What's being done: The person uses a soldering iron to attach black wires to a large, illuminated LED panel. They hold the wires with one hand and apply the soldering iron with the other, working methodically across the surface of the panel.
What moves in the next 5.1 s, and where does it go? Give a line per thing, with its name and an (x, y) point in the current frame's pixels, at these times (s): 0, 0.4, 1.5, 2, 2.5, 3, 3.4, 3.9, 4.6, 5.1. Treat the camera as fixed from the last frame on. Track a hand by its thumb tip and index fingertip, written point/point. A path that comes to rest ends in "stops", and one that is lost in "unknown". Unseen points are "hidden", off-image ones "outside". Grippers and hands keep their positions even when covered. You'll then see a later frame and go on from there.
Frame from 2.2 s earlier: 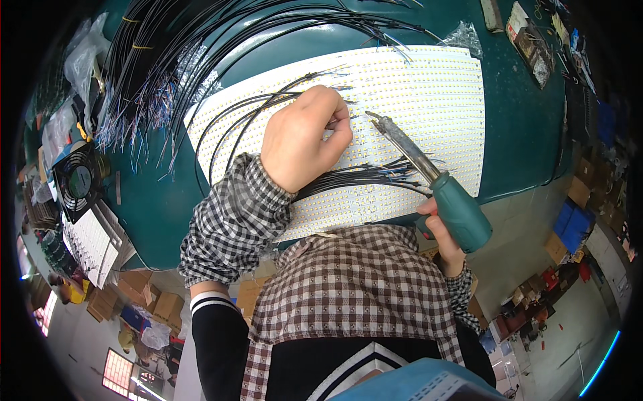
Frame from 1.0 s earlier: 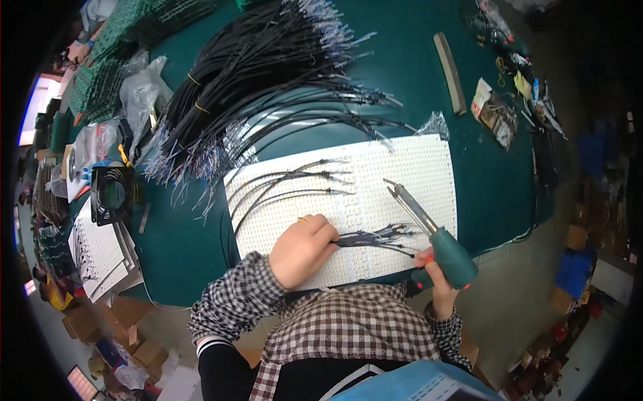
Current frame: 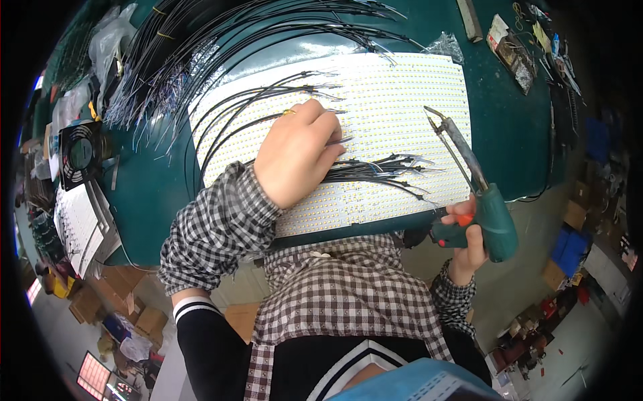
green soldering iron: (483, 191) (478, 193) (457, 199) (436, 200) (433, 200) (440, 201) (445, 199) (440, 201) (435, 200) (441, 203)
left hand: (335, 147)/(333, 137) (333, 138)/(330, 132) (339, 134)/(336, 127) stops
right hand: (473, 227)/(470, 190) (466, 233)/(461, 198) (438, 237)/(444, 203) (413, 240)/(426, 211) (411, 238)/(427, 203) (414, 240)/(429, 208) (418, 238)/(435, 202) (416, 241)/(431, 206) stops

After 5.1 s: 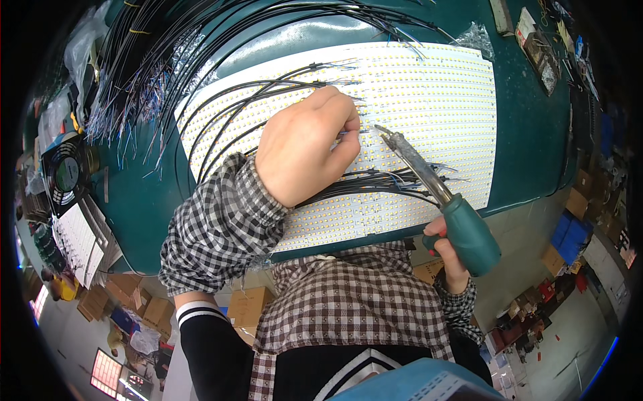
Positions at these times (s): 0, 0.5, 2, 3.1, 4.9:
green soldering iron: (449, 203) (458, 203) (487, 203) (484, 203) (458, 210)
black wire: (342, 135) (340, 136) (247, 146) stops
black wire: hidden hidden (356, 157) (333, 150) (338, 149)
left hand: (347, 133)/(345, 127) (348, 133)/(347, 127) (349, 162)/(352, 151) (349, 155)/(348, 144) (347, 145)/(345, 142)
right hand: (421, 244)/(437, 209) (429, 244)/(445, 210) (474, 241)/(469, 198) (471, 244)/(459, 210) (432, 252)/(442, 217)

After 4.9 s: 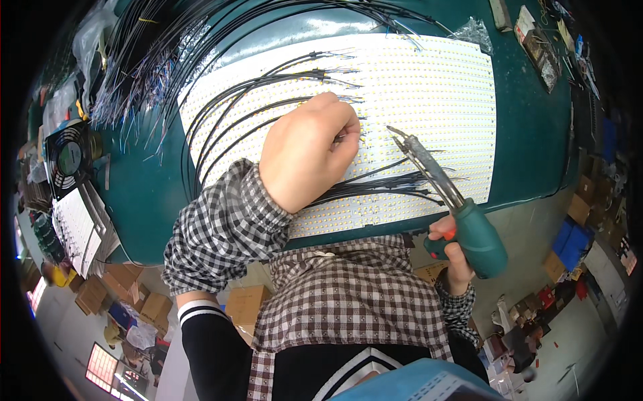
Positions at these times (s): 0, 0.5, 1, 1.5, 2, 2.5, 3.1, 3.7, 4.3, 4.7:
green soldering iron: (461, 207) (444, 205) (441, 204) (450, 204) (453, 203) (453, 204) (450, 205) (446, 205) (451, 204) (459, 204)
left hand: (348, 136)/(346, 132) (348, 135)/(346, 131) (347, 136)/(346, 131) (347, 136)/(346, 131) (352, 136)/(348, 131) (352, 135)/(351, 131) (354, 136)/(353, 132) (354, 135)/(353, 132) (354, 138)/(351, 134) (343, 149)/(344, 129)
right hand: (434, 249)/(444, 214) (418, 246)/(436, 210) (417, 244)/(436, 206) (422, 245)/(440, 206) (425, 244)/(444, 204) (435, 241)/(437, 213) (421, 245)/(440, 207) (419, 243)/(437, 207) (422, 244)/(439, 209) (434, 241)/(441, 215)

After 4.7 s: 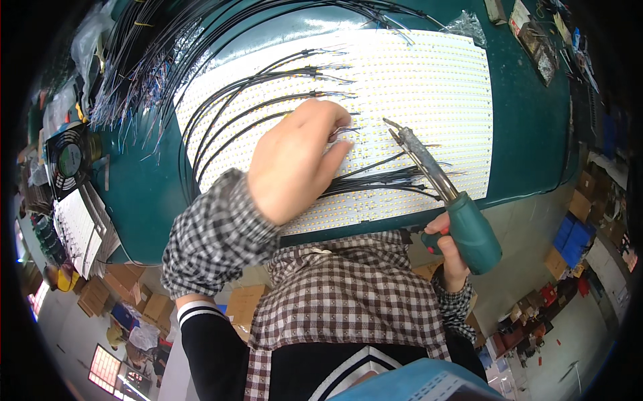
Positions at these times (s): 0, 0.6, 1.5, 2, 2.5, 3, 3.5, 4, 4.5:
green soldering iron: (456, 199) (478, 199) (477, 200) (466, 206) (445, 208) (437, 207) (444, 208) (438, 209) (437, 210)
black wire: (335, 133) (252, 130) stops
black wire: (366, 168) (378, 158) (352, 147) (330, 147) stops
left hand: (337, 145)/(338, 125) (361, 165)/(365, 153) (350, 150)/(344, 145) (340, 142)/(336, 138) (344, 148)/(339, 144) unknown
right hand: (431, 238)/(439, 211) (460, 239)/(452, 206) (457, 240)/(458, 198) (452, 243)/(446, 210) (416, 248)/(432, 216) (412, 245)/(432, 208) (415, 246)/(431, 214) (413, 248)/(432, 209) (412, 247)/(431, 208)

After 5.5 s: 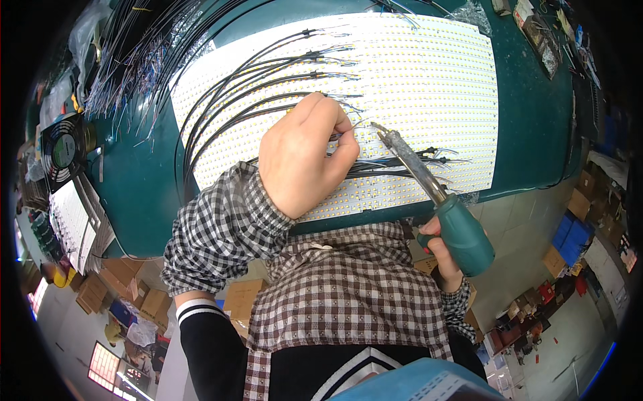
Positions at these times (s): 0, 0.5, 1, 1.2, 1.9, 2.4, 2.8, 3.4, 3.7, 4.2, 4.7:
green soldering iron: (444, 203) (454, 201) (441, 202) (440, 202) (443, 203) (455, 201) (474, 197) (473, 200) (472, 203) (456, 209) (438, 209)
black wire: (335, 136) (341, 133) (341, 133) (341, 133) (340, 132) (339, 131) (241, 168) stops
black wire: hidden hidden hidden hidden hidden hidden (367, 156) (348, 144) (346, 142) (332, 146) (335, 146)
left hand: (343, 133)/(338, 129) (350, 128)/(347, 122) (347, 129)/(344, 125) (349, 130)/(345, 125) (348, 130)/(343, 125) (350, 135)/(345, 124) (351, 164)/(360, 155) (341, 150)/(339, 144) (341, 146)/(335, 141) stops
right hand: (416, 241)/(438, 202) (420, 240)/(441, 200) (413, 242)/(436, 202) (412, 241)/(436, 200) (414, 241)/(436, 202) (423, 239)/(434, 214) (457, 235)/(447, 209) (455, 239)/(445, 212) (452, 241)/(443, 214) (425, 249)/(440, 213) (412, 245)/(435, 206)

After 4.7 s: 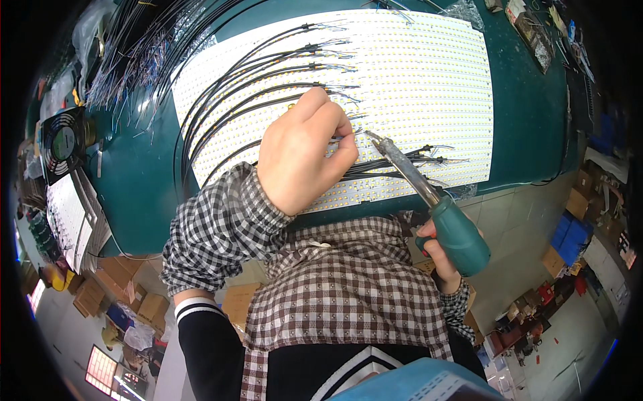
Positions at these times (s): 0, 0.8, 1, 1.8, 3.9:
green soldering iron: (438, 205) (438, 204) (421, 190) (450, 202) (446, 212)
black wire: (335, 140) (328, 138) (314, 140) (331, 140) hidden
left hand: (343, 137)/(338, 134) (337, 134)/(330, 133) (330, 137)/(323, 137) (345, 138)/(340, 133) unknown
right hand: (413, 242)/(435, 203) (410, 241)/(428, 205) (408, 228)/(432, 195) (424, 237)/(442, 200) (416, 250)/(440, 210)

